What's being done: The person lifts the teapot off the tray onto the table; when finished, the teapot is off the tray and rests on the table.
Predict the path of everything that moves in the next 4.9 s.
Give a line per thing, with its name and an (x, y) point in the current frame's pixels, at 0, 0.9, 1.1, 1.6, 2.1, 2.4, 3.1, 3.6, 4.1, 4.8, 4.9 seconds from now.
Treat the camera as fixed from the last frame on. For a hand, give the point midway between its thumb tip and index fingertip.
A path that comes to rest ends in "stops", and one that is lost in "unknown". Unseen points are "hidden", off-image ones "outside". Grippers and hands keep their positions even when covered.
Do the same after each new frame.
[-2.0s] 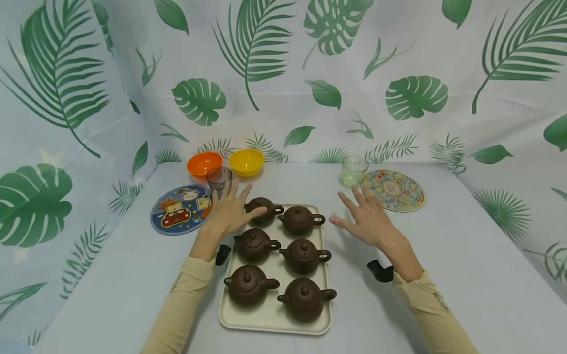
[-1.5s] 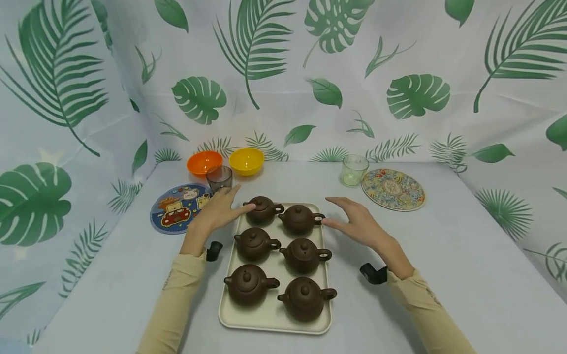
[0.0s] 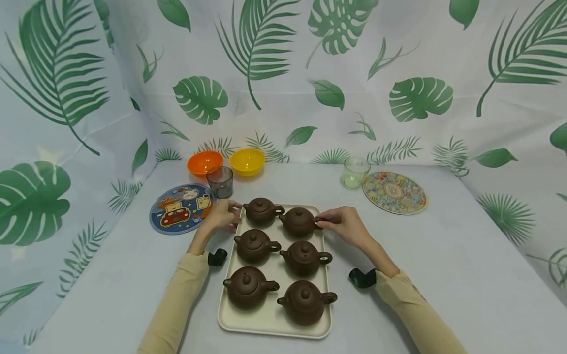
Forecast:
brown clay teapot: (299, 222) (305, 221) (319, 218) (368, 217) (395, 222) (401, 224) stops
right hand: (326, 220) (332, 219) (346, 216) (396, 215) (423, 221) (430, 222) (430, 222) (415, 202) (356, 193) (297, 199) (295, 201)

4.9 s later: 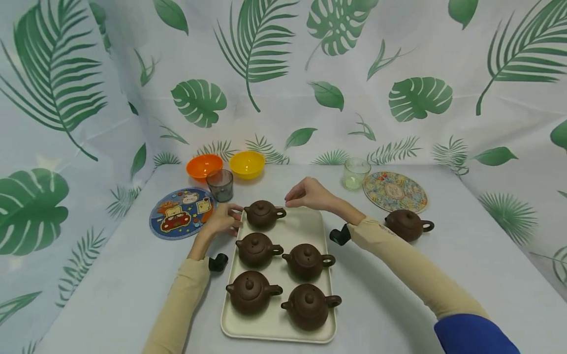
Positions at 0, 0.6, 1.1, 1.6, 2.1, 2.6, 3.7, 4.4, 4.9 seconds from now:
brown clay teapot: (261, 214) (260, 215) (262, 215) (289, 210) (337, 210) (344, 217) stops
right hand: (296, 203) (285, 212) (287, 213) (316, 208) (363, 208) (370, 216) (366, 201) (342, 239) (335, 261)

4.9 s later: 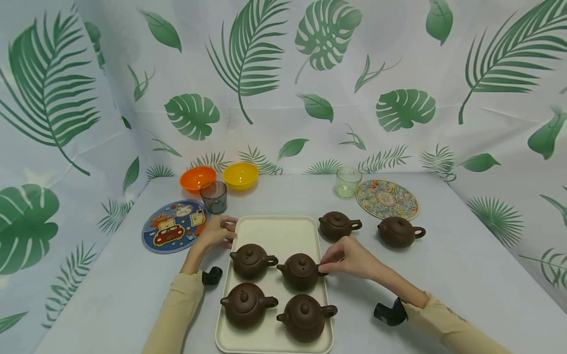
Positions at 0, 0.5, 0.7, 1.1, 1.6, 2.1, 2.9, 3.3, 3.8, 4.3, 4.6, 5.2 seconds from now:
brown clay teapot: (300, 271) (300, 271) (300, 272) (303, 265) (337, 262) (381, 263) (408, 268) stops
right hand: (328, 268) (327, 269) (326, 268) (330, 262) (364, 256) (410, 259) (435, 264) (435, 262) (415, 244) (350, 241) (320, 241) (290, 247)

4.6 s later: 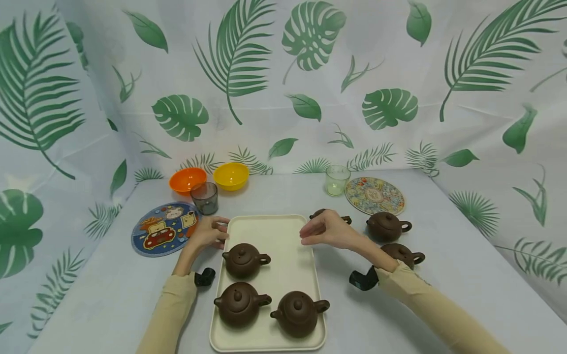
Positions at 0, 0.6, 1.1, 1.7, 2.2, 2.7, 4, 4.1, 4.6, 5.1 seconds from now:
brown clay teapot: (243, 261) (243, 261) (243, 261) (243, 262) (243, 261) (248, 263) (332, 252) stops
right hand: (311, 238) (282, 245) (273, 252) (270, 260) (270, 260) (274, 256) (358, 248) stops

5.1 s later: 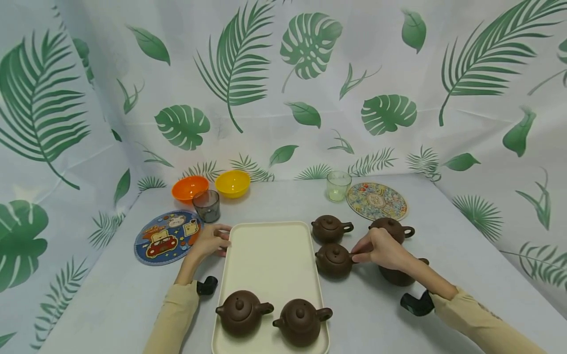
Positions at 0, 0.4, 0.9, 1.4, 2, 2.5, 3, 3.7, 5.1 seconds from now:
brown clay teapot: (299, 323) (299, 323) (299, 323) (299, 323) (299, 322) (299, 322) (326, 313) (401, 307) (416, 308)
right hand: (361, 255) (358, 249) (341, 276) (331, 304) (327, 316) (326, 315) (354, 304) (428, 300) (442, 295)

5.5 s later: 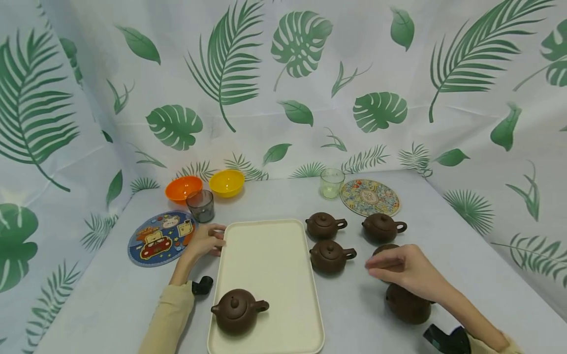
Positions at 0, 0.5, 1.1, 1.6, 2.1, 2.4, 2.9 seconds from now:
brown clay teapot: (236, 311) (236, 311) (236, 311) (236, 311) (242, 310) (276, 295) (332, 295)
right hand: (376, 269) (298, 281) (269, 299) (264, 307) (271, 303) (304, 288) (358, 288)

